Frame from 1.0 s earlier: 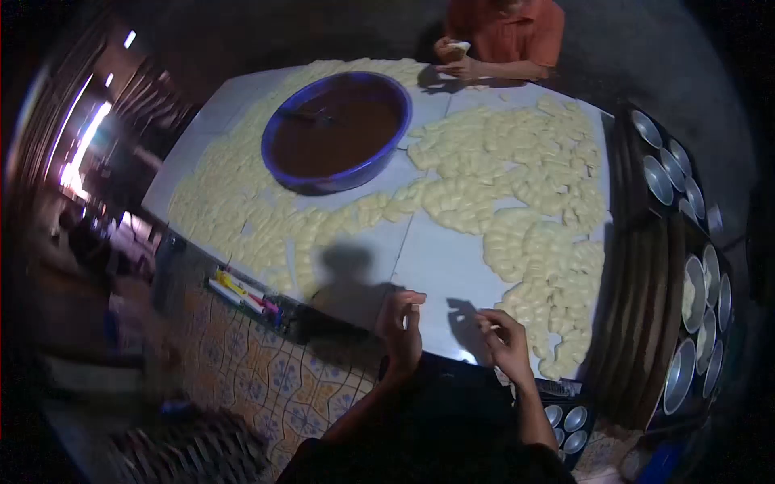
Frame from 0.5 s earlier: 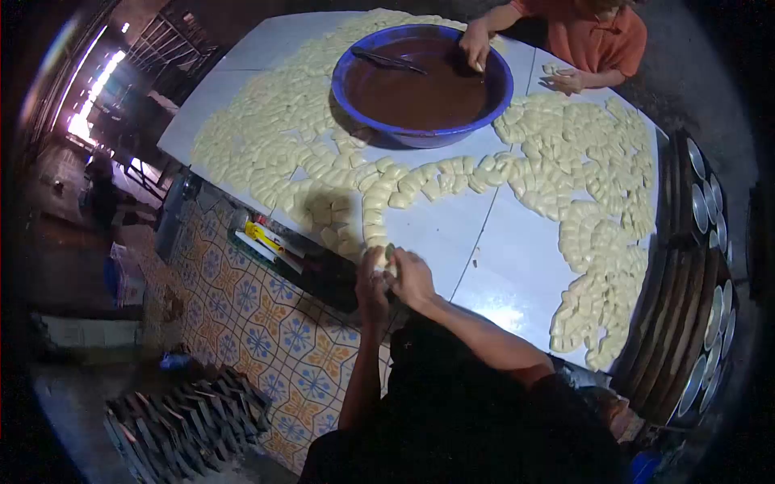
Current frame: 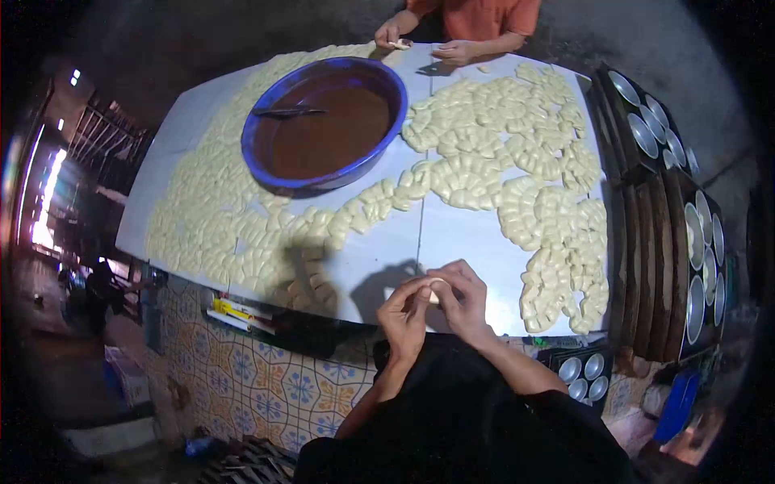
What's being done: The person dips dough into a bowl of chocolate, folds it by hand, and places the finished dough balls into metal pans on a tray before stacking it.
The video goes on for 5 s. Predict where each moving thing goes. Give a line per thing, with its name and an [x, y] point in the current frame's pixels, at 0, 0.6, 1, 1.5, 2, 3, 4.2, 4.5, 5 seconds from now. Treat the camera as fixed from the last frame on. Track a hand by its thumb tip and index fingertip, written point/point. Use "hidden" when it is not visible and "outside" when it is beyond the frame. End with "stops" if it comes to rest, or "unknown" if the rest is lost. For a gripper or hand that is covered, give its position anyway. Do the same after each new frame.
pale dough piece: [434, 294] [448, 263] [439, 247] [428, 230] [448, 269] [443, 298] hidden hidden [438, 276]
pale dough piece: hidden hidden hidden hidden hidden hidden [424, 257] [437, 246] [370, 141]
left hand: [429, 291]/[425, 275] [401, 252]/[440, 237] [364, 110]/[359, 124] [433, 214]/[429, 205] [443, 268]/[446, 254] [456, 295]/[444, 278] [426, 265]/[422, 255] [406, 253]/[426, 240] [381, 120]/[362, 133]
right hand: [433, 284]/[430, 268] [437, 263]/[425, 233] [469, 232]/[453, 201] [450, 218]/[441, 219] [461, 282]/[454, 267] [448, 293]/[435, 273] [429, 249]/[421, 244] [426, 255]/[411, 232] [442, 226]/[433, 205]

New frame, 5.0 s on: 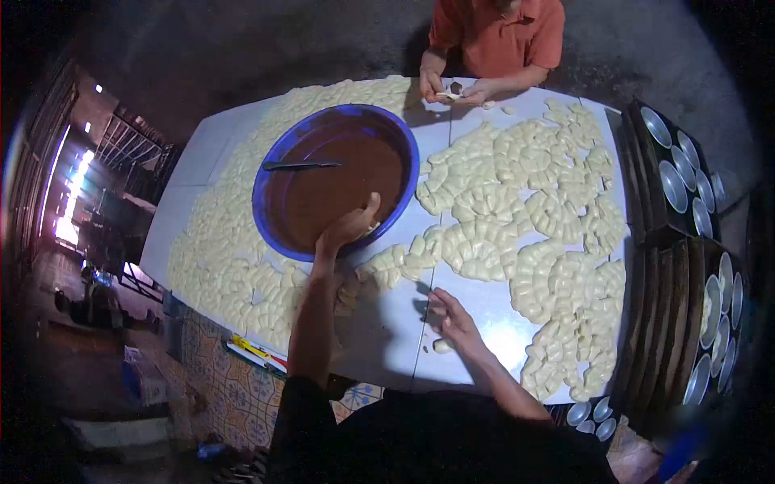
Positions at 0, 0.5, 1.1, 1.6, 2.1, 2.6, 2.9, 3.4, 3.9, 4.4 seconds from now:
pale dough piece: [373, 226] [429, 306] [445, 357] [439, 359] [435, 333] stops
pale dough piece: hidden hidden hidden hidden [334, 351] [334, 351] [334, 351] [345, 370] [423, 352] [407, 240]
left hand: [385, 203]/[367, 210] [430, 319]/[424, 305] [445, 374]/[445, 350] [435, 373]/[405, 349] [369, 370]/[353, 356] [347, 372]/[345, 369] [327, 370]/[328, 368] [320, 351]/[326, 337] [423, 355]/[419, 346] [351, 235]/[387, 230]
right hand: [441, 320]/[437, 290] [445, 316]/[438, 315] [452, 366]/[445, 354] [443, 367]/[441, 351] [438, 341]/[426, 332] [437, 340]/[434, 330] [433, 342]/[422, 328] [340, 379]/[341, 372] [426, 345]/[420, 331] [477, 303]/[450, 272]

